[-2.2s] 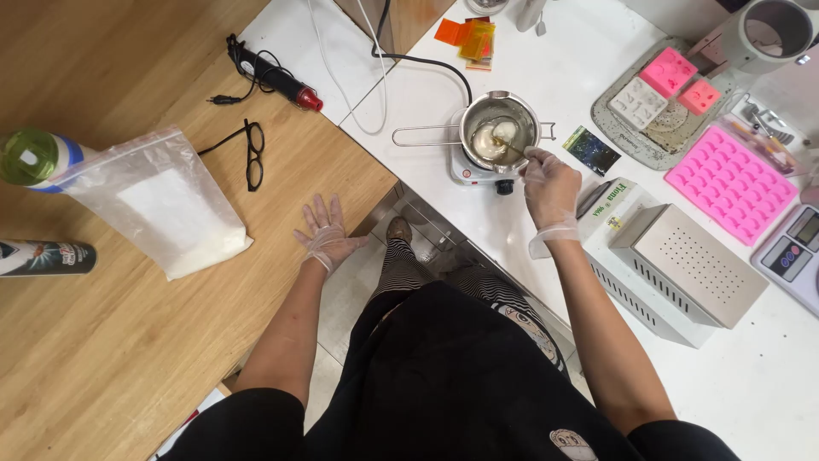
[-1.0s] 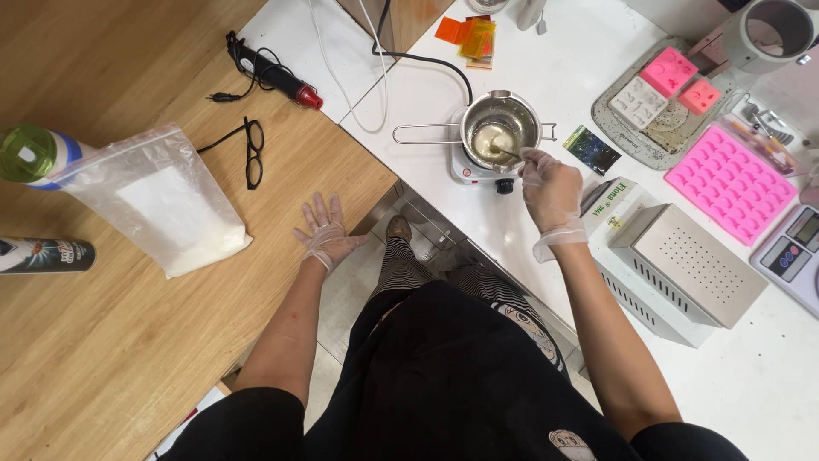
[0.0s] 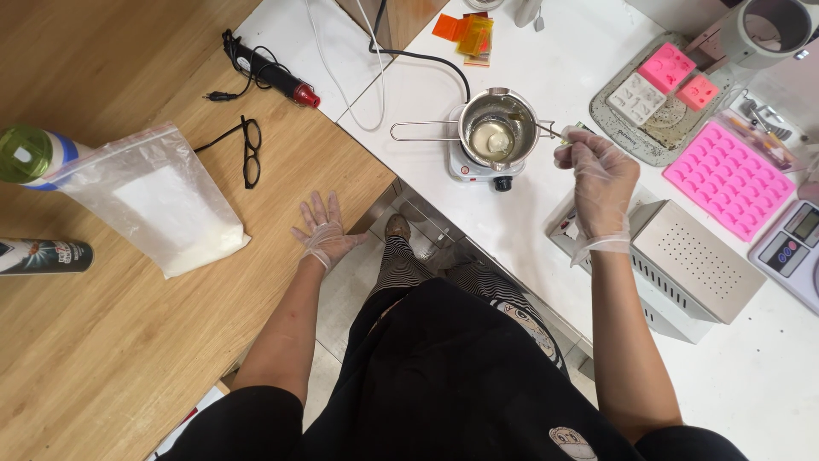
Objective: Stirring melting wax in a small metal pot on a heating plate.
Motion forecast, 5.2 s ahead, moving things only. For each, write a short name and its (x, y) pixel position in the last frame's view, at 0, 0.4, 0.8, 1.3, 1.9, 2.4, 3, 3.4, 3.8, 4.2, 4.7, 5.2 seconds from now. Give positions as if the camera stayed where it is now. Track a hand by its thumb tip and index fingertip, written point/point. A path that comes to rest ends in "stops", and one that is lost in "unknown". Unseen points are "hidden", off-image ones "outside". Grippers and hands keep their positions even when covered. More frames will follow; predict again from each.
small gold metal spoon: (541, 127) (515, 149) (519, 143) (546, 115) (501, 154) (543, 122) (539, 122) (524, 138) stops
right hand: (576, 144)/(568, 135) (536, 162)/(527, 155) (550, 153)/(543, 146) (584, 137)/(579, 128) (527, 160)/(521, 152) (581, 139)/(576, 131) (578, 142)/(569, 130) (541, 156)/(534, 147) stops

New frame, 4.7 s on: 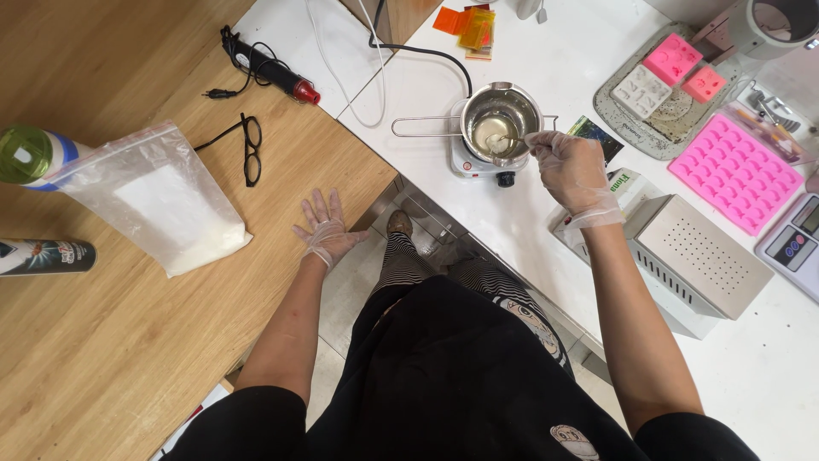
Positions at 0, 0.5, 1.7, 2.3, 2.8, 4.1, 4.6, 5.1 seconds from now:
small gold metal spoon: (520, 140) (525, 138) (525, 134) (530, 139) (538, 116) (543, 117) (518, 131) (540, 130)
right hand: (539, 151)/(530, 147) (540, 150)/(532, 145) (538, 139)/(530, 135) (569, 137)/(559, 133) (578, 117)/(568, 114) (588, 123)/(579, 118) (547, 131)/(537, 124) (583, 133)/(576, 129)

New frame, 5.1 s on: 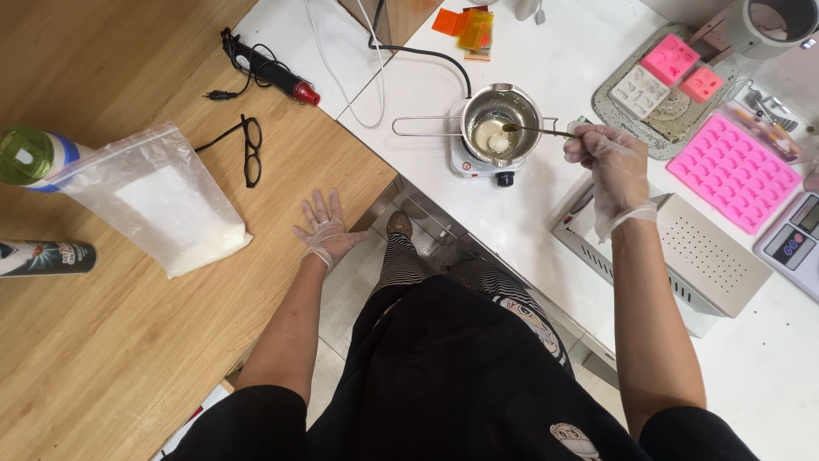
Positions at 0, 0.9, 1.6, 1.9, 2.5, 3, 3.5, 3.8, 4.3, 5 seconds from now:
small gold metal spoon: (540, 131) (526, 131) (546, 119) (531, 124) (549, 120) (547, 114) (518, 129) (540, 125) (542, 120) (542, 119)
right hand: (583, 133)/(575, 129) (565, 130)/(556, 128) (593, 123)/(583, 117) (561, 126)/(553, 121) (597, 125)/(587, 119) (591, 117)/(581, 113) (552, 127)/(545, 121) (586, 130)/(577, 124) (573, 118)/(563, 114) (590, 123)/(579, 117)

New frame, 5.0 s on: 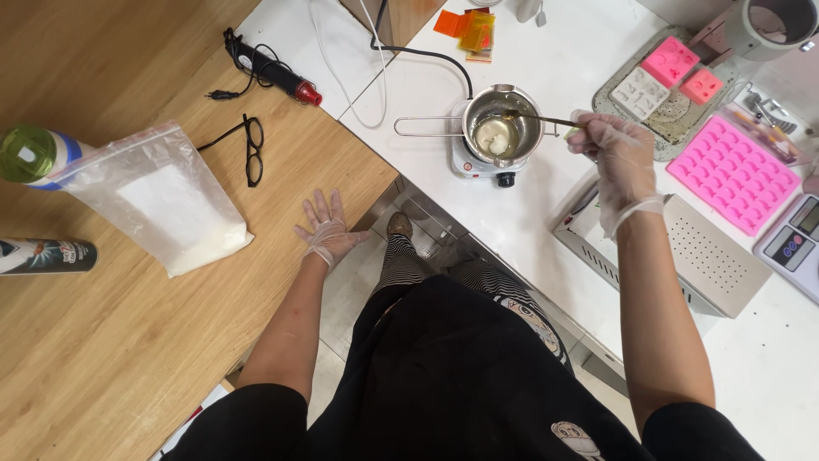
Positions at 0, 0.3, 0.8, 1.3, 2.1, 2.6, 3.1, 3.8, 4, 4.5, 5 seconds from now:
small gold metal spoon: (543, 119) (556, 115) (520, 128) (548, 121) (526, 128) (547, 131) (534, 136) (521, 136) (520, 136) stops
right hand: (591, 123)/(579, 117) (602, 119)/(593, 114) (548, 125)/(539, 120) (593, 125)/(584, 119) (563, 127)/(555, 122) (587, 133)/(579, 124) (561, 140)/(551, 134) (541, 149)/(534, 147) (538, 147)/(532, 145) (533, 142)/(528, 140) (533, 138)/(528, 135)

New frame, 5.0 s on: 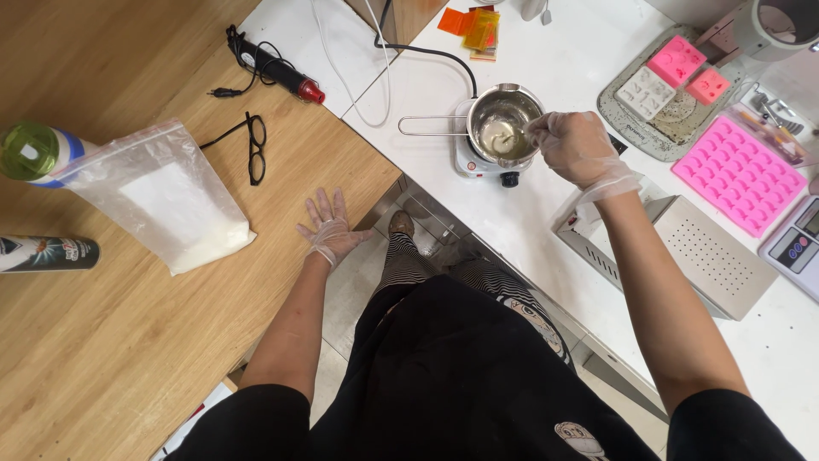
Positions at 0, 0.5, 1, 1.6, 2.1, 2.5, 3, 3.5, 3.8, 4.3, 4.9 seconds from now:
right hand: (537, 138)/(531, 135) (534, 144)/(528, 139) (527, 141)/(520, 135) (524, 138)/(514, 133) (524, 132)/(517, 129) (527, 143)/(519, 137) (527, 141)/(519, 136) (534, 134)/(521, 126) (534, 140)/(528, 136) (534, 143)/(527, 142) (530, 135)/(525, 135)

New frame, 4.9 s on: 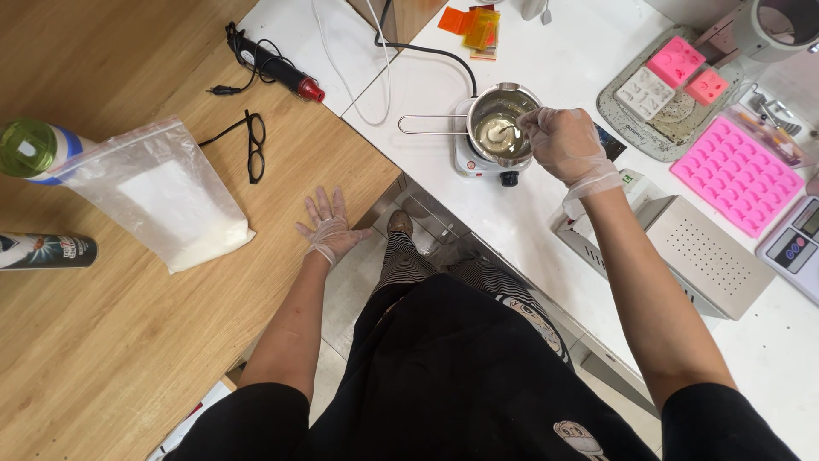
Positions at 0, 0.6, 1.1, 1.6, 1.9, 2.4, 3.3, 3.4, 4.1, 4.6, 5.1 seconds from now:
small gold metal spoon: (516, 125) (530, 136) (528, 119) (534, 126) (532, 123) (532, 116) (519, 128) (514, 133) (514, 126) (514, 133) (512, 134)
right hand: (529, 133)/(525, 133) (559, 128)/(549, 128) (561, 112)/(551, 111) (564, 127)/(554, 121) (570, 127)/(561, 119) (569, 118)/(557, 115) (538, 135)/(527, 129) (529, 138)/(521, 133) (525, 135)/(522, 136) stops

